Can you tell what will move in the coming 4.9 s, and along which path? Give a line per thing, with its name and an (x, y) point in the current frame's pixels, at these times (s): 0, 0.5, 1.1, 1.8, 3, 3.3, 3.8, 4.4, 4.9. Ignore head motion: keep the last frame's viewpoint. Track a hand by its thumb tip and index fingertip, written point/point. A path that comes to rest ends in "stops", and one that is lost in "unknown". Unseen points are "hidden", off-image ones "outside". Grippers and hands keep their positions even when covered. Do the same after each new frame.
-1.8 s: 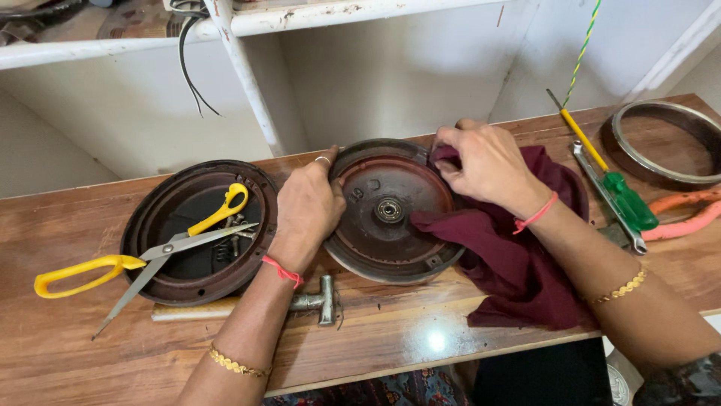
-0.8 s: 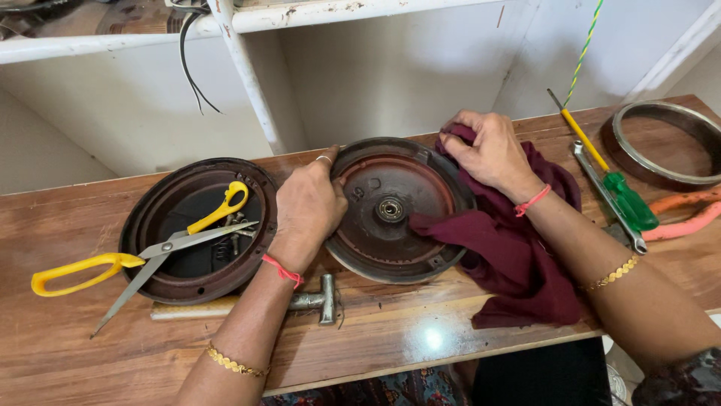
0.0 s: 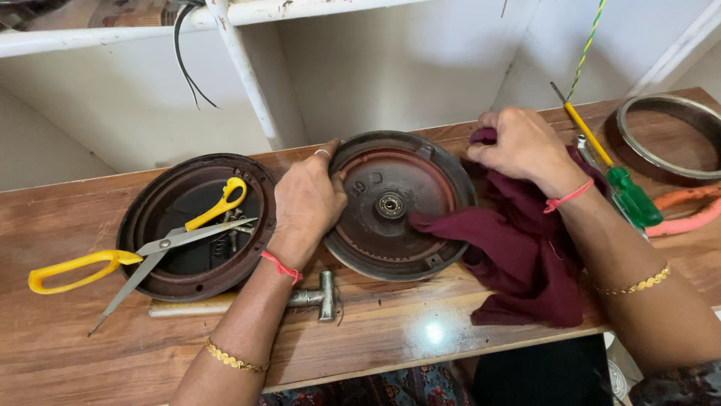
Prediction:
round brown fan motor cover with center bearing: (390, 204) (368, 195) (363, 178) (363, 180) (368, 185) (366, 184) (368, 187) (371, 185) (373, 183)
maroon cloth: (523, 239) (517, 235) (534, 228) (512, 247) (518, 242) (532, 262) (536, 268) (529, 256) (514, 228)
left hand: (340, 175)/(334, 140) (323, 156)/(311, 123) (315, 147)/(296, 119) (314, 148)/(297, 121) (320, 152)/(306, 122) (318, 151)/(303, 123) (321, 153)/(307, 125) (322, 151)/(307, 124) (321, 170)/(299, 161)
right hand: (472, 153)/(481, 131) (463, 144)/(457, 123) (438, 232)/(437, 185) (444, 186)/(431, 164) (456, 187)/(439, 179) (445, 225)/(432, 214) (455, 220)/(438, 210) (452, 216)/(430, 196) (475, 149)/(461, 132)

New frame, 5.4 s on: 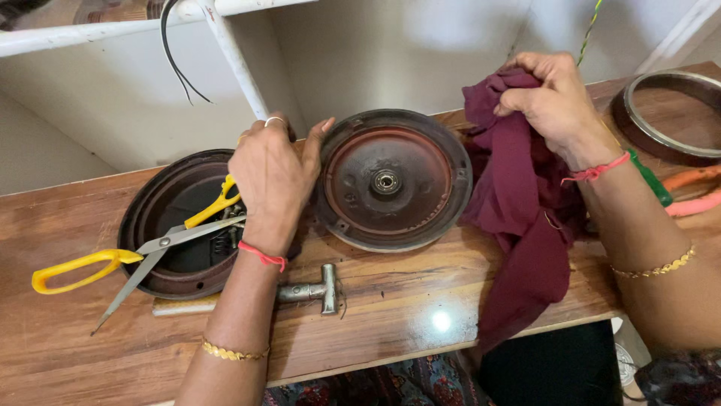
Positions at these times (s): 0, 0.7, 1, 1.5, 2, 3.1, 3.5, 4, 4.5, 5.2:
round brown fan motor cover with center bearing: (386, 182) (380, 173) (357, 157) (358, 157) (362, 158) (372, 156) (369, 155) (373, 159) (388, 169) (390, 166)
maroon cloth: (520, 203) (519, 210) (516, 217) (523, 237) (518, 252) (520, 236) (537, 243) (508, 249) (526, 207) (519, 221)
left hand: (329, 121)/(287, 141) (329, 152)/(310, 148) (306, 144)/(282, 136) (307, 144)/(284, 135) (311, 145)/(290, 136) (319, 147)/(298, 137) (317, 146)/(295, 136) (315, 154)/(291, 135) (328, 150)/(304, 176) (349, 122)/(334, 129)
right hand: (503, 107)/(493, 88) (496, 132)/(462, 118) (481, 138)/(456, 124) (444, 194)/(424, 172) (415, 229)/(391, 217) (466, 176)/(437, 166) (445, 207)/(427, 191) (416, 204)/(391, 194) (513, 107)/(499, 91) (463, 139)/(457, 109)

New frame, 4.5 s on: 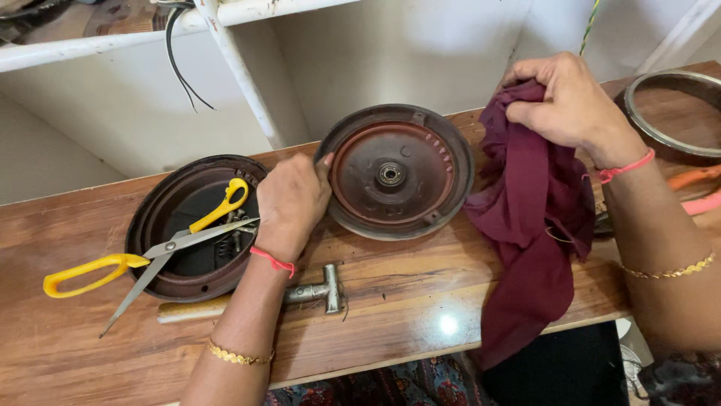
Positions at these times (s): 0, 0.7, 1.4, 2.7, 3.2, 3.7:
round brown fan motor cover with center bearing: (391, 174) (393, 170) (377, 158) (386, 155) (393, 155) (396, 152)
maroon cloth: (530, 209) (522, 224) (521, 241) (485, 261) (491, 269) (531, 263)
left hand: (331, 156)/(308, 182) (352, 128)/(337, 135) (330, 131)/(305, 127) (336, 128)/(319, 130) (342, 131)/(318, 133) (344, 130)/(323, 130)
right hand: (514, 109)/(500, 94) (465, 143)/(458, 113) (457, 184)/(446, 168) (374, 218)/(359, 192) (388, 237)/(364, 219) (452, 224)/(427, 214)

